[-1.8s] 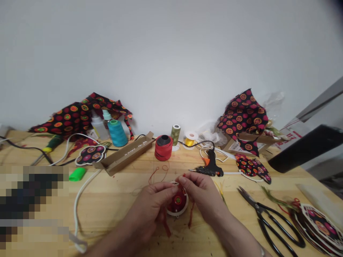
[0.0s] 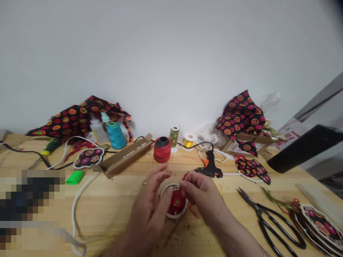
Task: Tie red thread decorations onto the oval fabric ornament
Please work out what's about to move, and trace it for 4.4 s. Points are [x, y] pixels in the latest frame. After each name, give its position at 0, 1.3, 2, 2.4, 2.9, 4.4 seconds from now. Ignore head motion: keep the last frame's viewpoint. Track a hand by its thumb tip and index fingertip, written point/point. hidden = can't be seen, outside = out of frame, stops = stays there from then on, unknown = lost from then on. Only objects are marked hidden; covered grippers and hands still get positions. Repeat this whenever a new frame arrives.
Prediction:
red thread bundle: [185, 178] [180, 185] [172, 183] [170, 177] [176, 181] [180, 180]
left hand: [171, 189]/[171, 177] [180, 193]/[182, 200] [172, 182]/[174, 188] [171, 182]/[169, 186] [176, 186]/[178, 190] [181, 191]/[183, 198]
right hand: [179, 180]/[184, 189] [174, 188]/[181, 191] [177, 187]/[179, 197] [170, 212]/[169, 221] [177, 182]/[178, 180] [175, 183]/[177, 190]

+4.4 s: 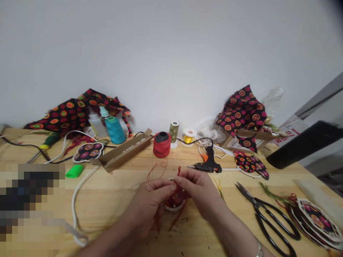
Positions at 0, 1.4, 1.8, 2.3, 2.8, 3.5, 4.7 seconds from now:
left hand: [179, 185]/[182, 192] [181, 185]/[184, 189] [178, 182]/[180, 190] [176, 181]/[177, 183] [183, 193]/[188, 197] [178, 186]/[182, 174] [180, 186]/[181, 193]
right hand: [174, 177]/[176, 184] [177, 178]/[180, 185] [174, 182]/[177, 185] [181, 176]/[181, 181] [180, 176]/[184, 182] [177, 180]/[182, 184] [176, 184]/[182, 186]

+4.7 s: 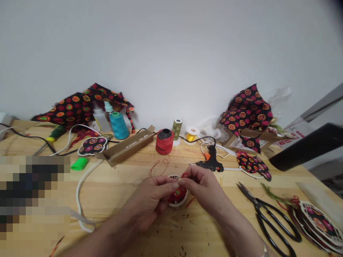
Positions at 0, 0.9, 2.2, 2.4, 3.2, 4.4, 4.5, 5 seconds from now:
red thread bundle: [182, 177] [176, 174] [176, 174] [175, 175] [183, 172] stops
left hand: [182, 182]/[183, 189] [177, 176]/[176, 183] [177, 174]/[176, 179] [178, 177]/[181, 182] [183, 181]/[185, 186] [180, 178]/[181, 187] stops
right hand: [178, 181]/[184, 183] [182, 178]/[183, 188] [176, 177]/[177, 172] [176, 177]/[177, 177] [181, 173]/[183, 179] [178, 178]/[182, 181] [180, 177]/[182, 181] [184, 173]/[182, 177]

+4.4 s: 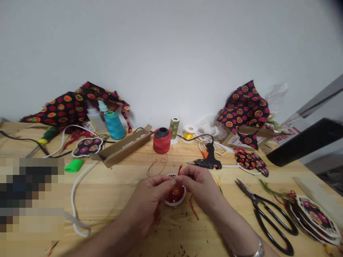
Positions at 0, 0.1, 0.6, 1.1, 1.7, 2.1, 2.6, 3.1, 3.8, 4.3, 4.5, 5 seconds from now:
red thread bundle: [180, 171] [180, 171] [180, 169] [186, 166] [193, 177] [215, 205] [179, 180] stops
left hand: [177, 177]/[179, 186] [176, 177]/[178, 186] [176, 177]/[177, 187] [183, 191]/[189, 196] [177, 193]/[181, 199] [161, 167]/[159, 162] [176, 177]/[183, 176] [180, 183]/[183, 179] [181, 185]/[182, 186] [182, 186]/[184, 190] stops
right hand: [176, 177]/[179, 181] [178, 176]/[180, 180] [182, 172]/[180, 176] [182, 167]/[186, 173] [193, 165]/[197, 170] [208, 211]/[210, 213] [176, 181]/[182, 185] [177, 180]/[179, 182] [178, 181]/[181, 183] stops

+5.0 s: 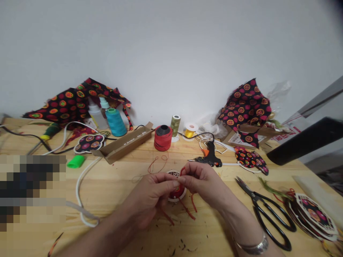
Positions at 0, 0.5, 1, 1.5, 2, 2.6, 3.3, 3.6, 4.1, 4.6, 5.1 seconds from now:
red thread bundle: [181, 175] [173, 169] [169, 172] [172, 171] [180, 170] [182, 168] [179, 170] [179, 170] [181, 167] [185, 165] [186, 164]
left hand: [183, 183]/[184, 187] [176, 172]/[177, 173] [172, 170]/[171, 173] [175, 173]/[172, 178] [182, 179]/[184, 183] [182, 179]/[183, 183] [180, 176]/[180, 182] [180, 178]/[178, 188] [179, 178]/[176, 182] [183, 185]/[190, 192] [169, 175]/[170, 180]
right hand: [177, 178]/[181, 180] [181, 175]/[182, 184] [170, 196]/[172, 202] [182, 169]/[180, 173] [176, 169]/[180, 177] [179, 169]/[182, 176] [176, 174]/[179, 177] [178, 173]/[179, 178] [181, 170]/[181, 176] [181, 167]/[184, 174] [182, 166]/[187, 174]

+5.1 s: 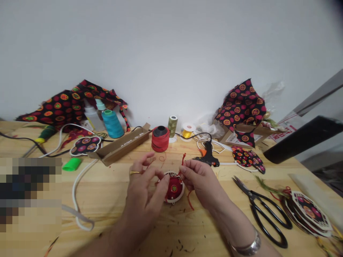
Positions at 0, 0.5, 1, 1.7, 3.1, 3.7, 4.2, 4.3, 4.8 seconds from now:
red thread bundle: [183, 165] [178, 167] [177, 169] [174, 170] [171, 169] [177, 167] [179, 167] [179, 167] [176, 169]
left hand: [166, 176]/[167, 181] [175, 177]/[180, 170] [177, 178]/[178, 178] [174, 175]/[177, 178] [172, 172]/[172, 175] [176, 176]/[178, 178] stops
right hand: [179, 167]/[184, 175] [176, 171]/[178, 176] [174, 173]/[177, 176] [173, 171]/[173, 176] [176, 166]/[175, 169] [172, 171]/[175, 176] [175, 170]/[178, 174] [176, 170]/[178, 174] [172, 173]/[175, 177]

